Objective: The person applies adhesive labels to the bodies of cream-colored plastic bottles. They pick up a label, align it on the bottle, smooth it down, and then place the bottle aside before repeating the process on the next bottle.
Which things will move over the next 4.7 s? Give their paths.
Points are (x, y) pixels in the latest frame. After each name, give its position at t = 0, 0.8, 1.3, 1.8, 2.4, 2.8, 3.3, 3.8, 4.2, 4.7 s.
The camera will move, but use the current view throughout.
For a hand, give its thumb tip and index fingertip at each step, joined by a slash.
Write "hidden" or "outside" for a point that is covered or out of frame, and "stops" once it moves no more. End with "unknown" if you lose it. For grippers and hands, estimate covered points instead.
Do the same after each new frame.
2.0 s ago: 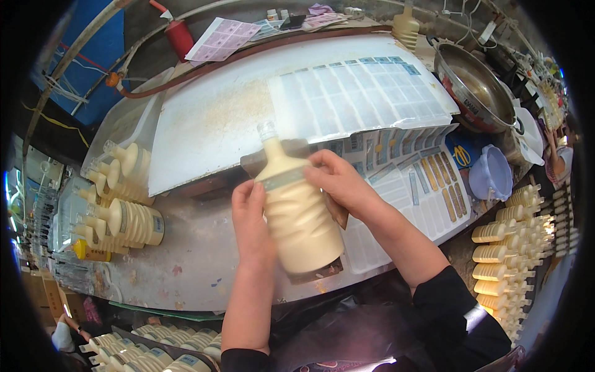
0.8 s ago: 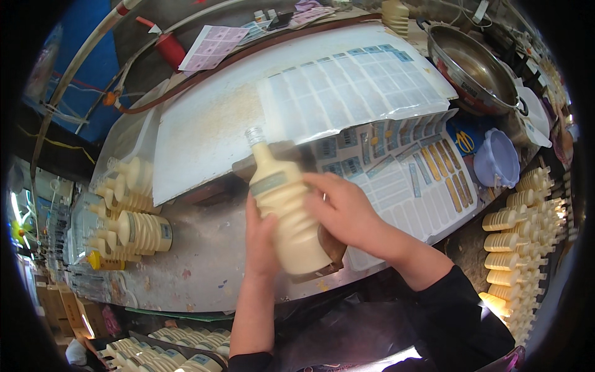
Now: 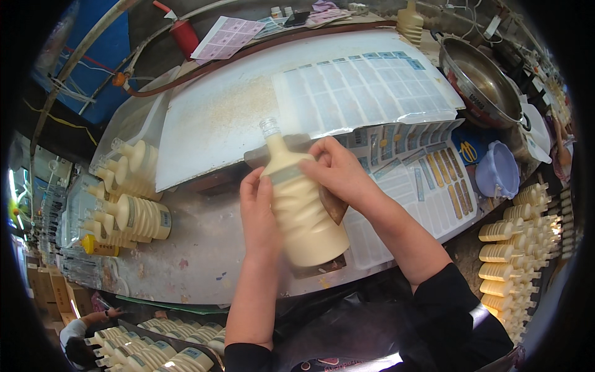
brown scraper card: (334, 205) (352, 213) (349, 229) (359, 209) (361, 211) (361, 211) (361, 216) (344, 195) (340, 200) (338, 202)
narrow gray-blue strip label: (285, 174) (285, 175) (284, 174) (297, 165) (301, 165) (300, 166) (299, 167) (291, 171) stops
left hand: (261, 177)/(264, 170) (273, 198)/(257, 179) (322, 261)/(275, 216) (330, 253)/(291, 221) (331, 251)/(291, 219) (332, 250)/(291, 219) (332, 253)/(290, 219) (255, 177)/(264, 170) (261, 174)/(263, 170) (263, 172)/(266, 170)
right hand: (300, 165)/(312, 159) (327, 165)/(316, 162) (330, 182)/(316, 167) (332, 176)/(321, 167) (333, 175)/(324, 163) (335, 178)/(323, 165) (337, 179)/(324, 165) (315, 152)/(310, 156) (308, 156)/(309, 158) (304, 160)/(309, 159)

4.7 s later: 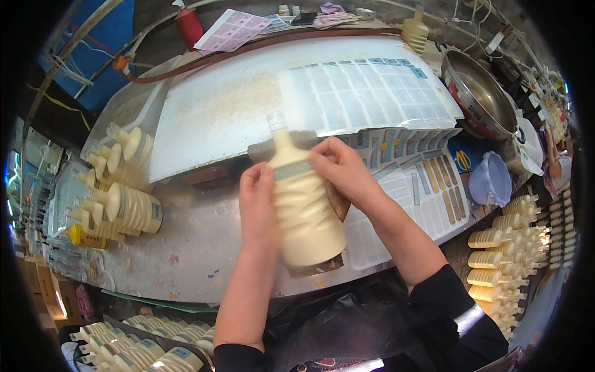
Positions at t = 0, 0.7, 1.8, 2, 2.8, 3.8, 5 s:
cream ribbed bottle: (303, 203) (301, 201) (303, 199) (305, 200) (302, 203) (303, 206) (306, 218)
brown scraper card: (338, 202) (333, 141) hidden hidden (321, 126) (337, 199) (339, 234)
narrow gray-blue strip label: (292, 170) (291, 168) (300, 164) (301, 166) (293, 171) (293, 172) (300, 202)
left hand: (264, 167)/(266, 166) (247, 166)/(264, 163) (251, 177)/(268, 165) (244, 179)/(268, 164) (261, 180)/(263, 173) (285, 174)/(272, 159) (265, 200)/(273, 184)
right hand: (307, 157)/(310, 158) (331, 128)/(325, 123) (281, 208)/(270, 198) (271, 209)/(264, 204) (323, 132)/(327, 111) (318, 160)/(308, 158) (330, 191)/(328, 185)

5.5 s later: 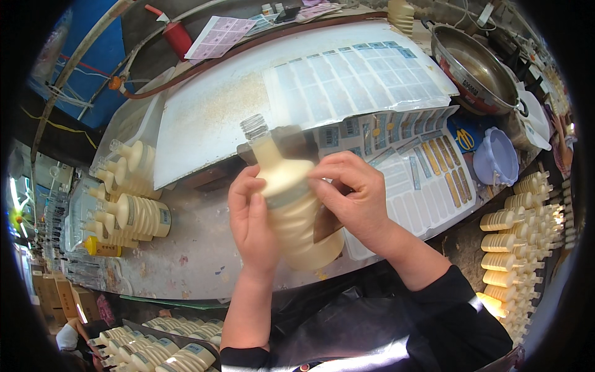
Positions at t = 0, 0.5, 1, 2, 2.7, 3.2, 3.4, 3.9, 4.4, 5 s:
brown scraper card: (327, 223) (331, 228) (328, 229) (328, 227) (326, 229) (316, 194) (320, 196) (323, 195) (327, 196) (324, 200)
narrow gray-blue strip label: (287, 195) (287, 196) (286, 196) (287, 195) (288, 194) (281, 167) (283, 168) (284, 167) (279, 168) (277, 170)
right hand: (315, 184)/(313, 175) (315, 184)/(315, 173) (317, 185)/(312, 176) (317, 188)/(312, 176) (313, 192)/(314, 182) (298, 158)/(301, 153) (301, 157)/(301, 146) (303, 153)/(305, 141) (295, 156)/(298, 153) (293, 161)/(297, 153)

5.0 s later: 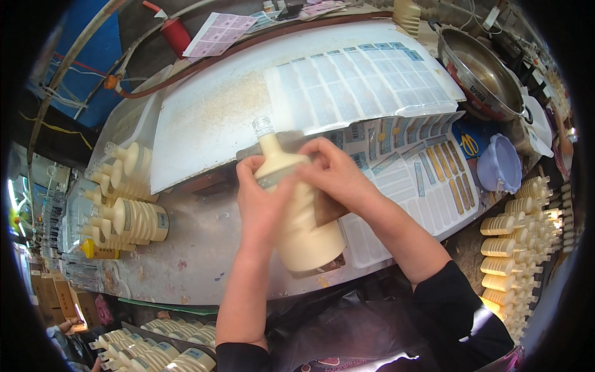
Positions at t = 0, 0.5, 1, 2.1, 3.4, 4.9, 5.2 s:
brown scraper card: (328, 207) (337, 201) (335, 203) (337, 203) (328, 164) (346, 214) (344, 213)
narrow gray-blue strip label: (280, 176) (287, 172) (283, 173) (285, 174) (286, 173) (299, 168) (303, 167)
left hand: (287, 174)/(264, 161) (273, 169)/(263, 162) (287, 170)/(262, 160) (288, 167)/(263, 156) (251, 174)/(263, 166) (269, 175)/(269, 172) (273, 170)/(267, 167)
right hand: (297, 167)/(301, 158) (306, 158)/(302, 156) (299, 162)/(299, 158) (302, 160)/(300, 160) (321, 168)/(323, 147) (306, 173)/(316, 154) (305, 173)/(315, 155)

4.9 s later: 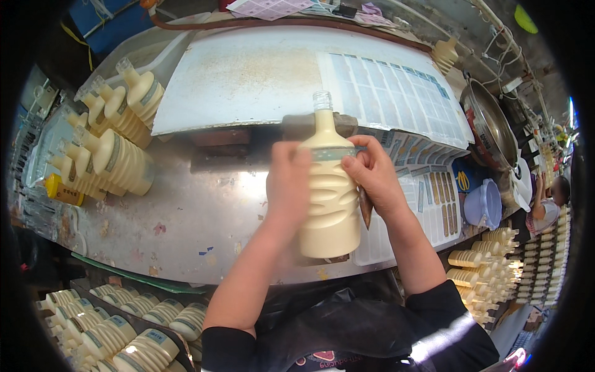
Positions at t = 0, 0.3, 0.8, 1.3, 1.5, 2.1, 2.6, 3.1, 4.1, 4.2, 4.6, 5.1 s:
cream ribbed bottle: (328, 188) (327, 189) (325, 188) (325, 188) (325, 188) (319, 189) (322, 192) (324, 191) (324, 193) (326, 195) (334, 200) (319, 191)
brown scraper card: (365, 208) (362, 208) (371, 157) (317, 161) (337, 109) (358, 124) (320, 157) (341, 118) (344, 190) (332, 203) (371, 187) (351, 171)
narrow gray-blue strip label: (333, 153) (335, 154) (327, 152) (318, 153) (315, 153) (317, 155) (331, 151) (316, 152) (327, 166) (330, 173) (336, 175) (316, 151)
left hand: (305, 150)/(298, 148) (307, 147)/(296, 143) (295, 152)/(289, 145) (269, 173)/(279, 151) (319, 195)/(312, 158) (312, 193)/(281, 156) (324, 202)/(299, 164) (315, 150)/(287, 129) (276, 152)/(296, 139) (278, 153)/(303, 140) (320, 168)/(312, 144) (311, 185)/(286, 145)
right hand: (341, 159)/(347, 145) (338, 160)/(345, 146) (359, 156)/(362, 147) (321, 168)/(324, 162) (343, 119)/(353, 89) (363, 130)/(371, 106) (324, 190)/(319, 170) (350, 122)/(355, 97) (337, 225)/(338, 211) (323, 239)/(319, 226) (378, 177)/(381, 162) (356, 162)/(361, 151)

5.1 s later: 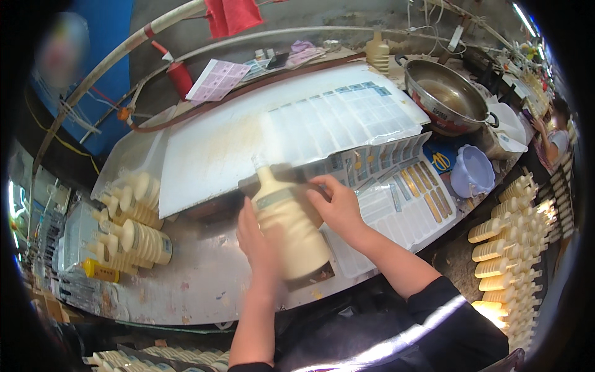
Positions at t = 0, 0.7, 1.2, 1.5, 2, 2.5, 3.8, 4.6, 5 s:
brown scraper card: (311, 203) (389, 147) (382, 131) (391, 172) (390, 195) hidden (343, 278) stops
square blue label: (382, 91) (382, 91) (371, 99) (369, 128) (369, 169) (301, 259) stops
left hand: (278, 225)/(251, 201) (296, 259)/(261, 230) (299, 266)/(261, 240) (299, 263)/(262, 236) (299, 270)/(270, 249) (288, 253)/(270, 244) (291, 262)/(269, 246) (297, 265)/(269, 246) (300, 264)/(269, 244)
right hand: (311, 194)/(315, 183) (382, 115)/(384, 114) (378, 110)/(377, 112) (374, 151)/(375, 136) (371, 168)/(371, 166) (319, 265)/(310, 257) (312, 252)/(321, 227) stops

